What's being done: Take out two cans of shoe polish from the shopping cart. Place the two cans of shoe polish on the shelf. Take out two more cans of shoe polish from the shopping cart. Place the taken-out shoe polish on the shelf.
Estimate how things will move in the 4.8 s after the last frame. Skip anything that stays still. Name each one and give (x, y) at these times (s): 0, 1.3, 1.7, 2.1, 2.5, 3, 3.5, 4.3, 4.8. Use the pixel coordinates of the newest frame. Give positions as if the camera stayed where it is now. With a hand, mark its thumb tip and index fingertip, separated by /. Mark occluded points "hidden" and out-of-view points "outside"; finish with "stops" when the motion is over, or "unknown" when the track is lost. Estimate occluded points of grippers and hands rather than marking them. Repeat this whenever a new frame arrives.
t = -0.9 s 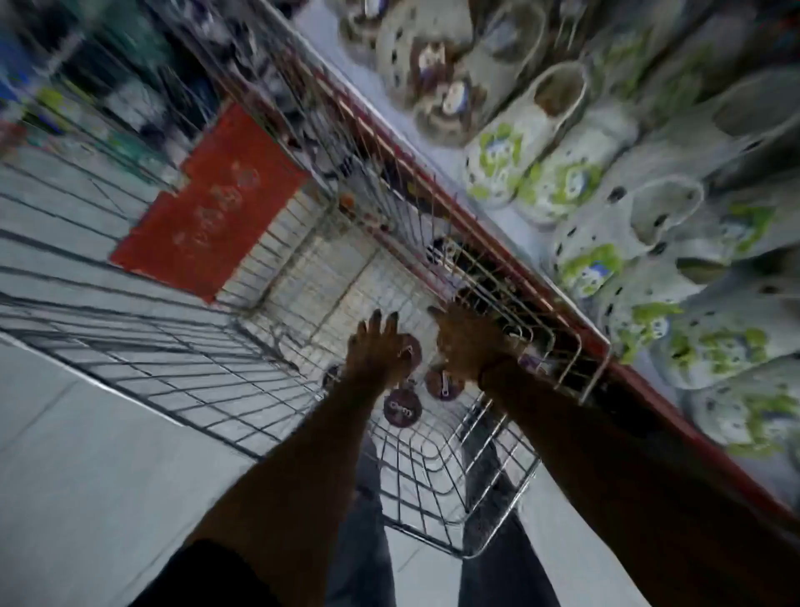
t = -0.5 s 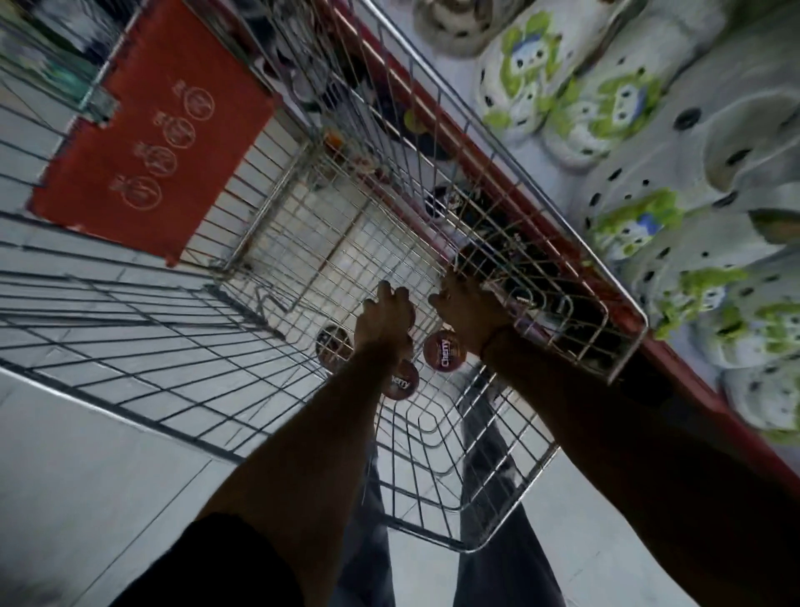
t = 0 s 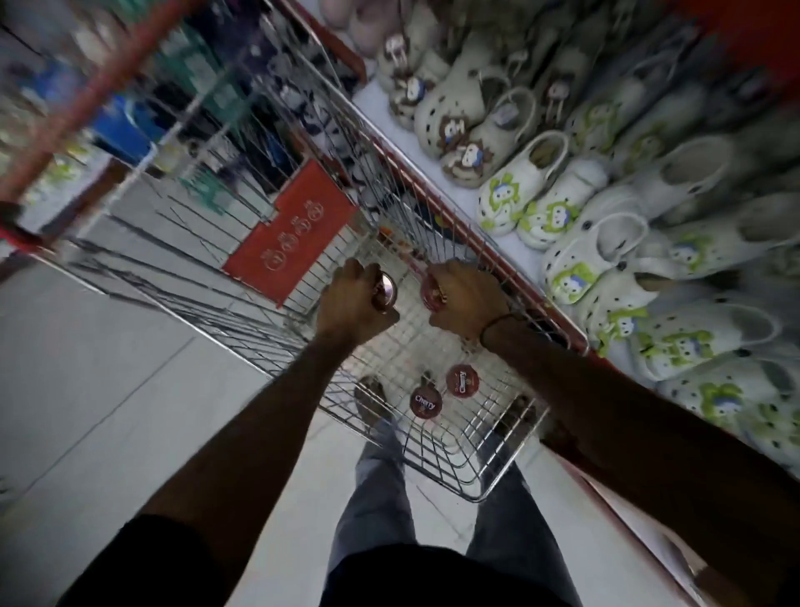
round maroon Cherry shoe polish tin: (381, 290) outside outside outside stops
round maroon Cherry shoe polish tin: (432, 293) outside outside outside outside stops
round maroon Cherry shoe polish tin: (426, 402) (426, 402) (426, 402) (426, 402) (426, 402) (421, 379) (414, 349) outside outside
round maroon Cherry shoe polish tin: (462, 380) (462, 380) (462, 380) (462, 380) (462, 380) (437, 366) (446, 335) outside outside
left hand: (392, 314)/(372, 265) outside outside outside (495, 184)/(491, 168) (440, 409)/(419, 376) (429, 372)/(412, 343) outside outside
right hand: (433, 317)/(431, 268) outside outside outside (573, 216)/(577, 205) (450, 369)/(444, 352) (446, 360)/(449, 317) outside outside

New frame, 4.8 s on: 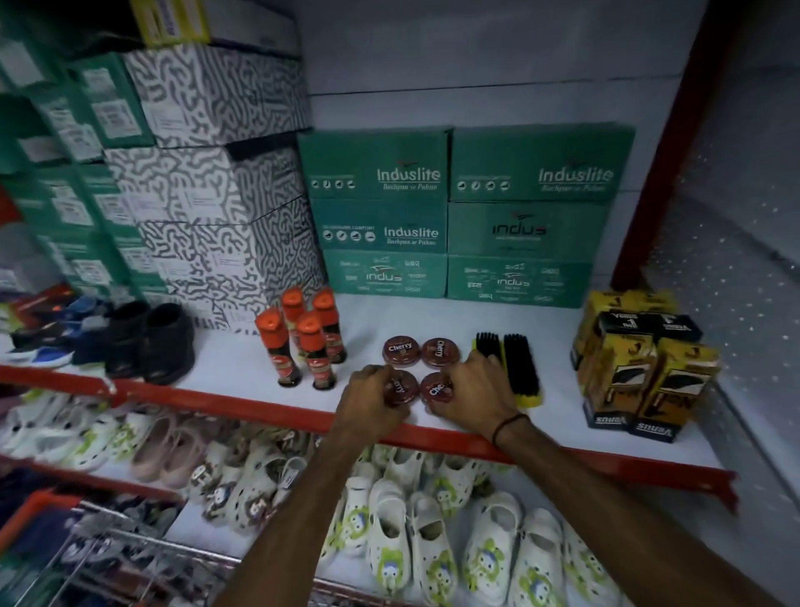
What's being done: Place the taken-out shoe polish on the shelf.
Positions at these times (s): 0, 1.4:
left hand: (402, 411)/(400, 386) (384, 368)/(402, 351)
right hand: (427, 403)/(450, 388) (434, 369)/(434, 348)

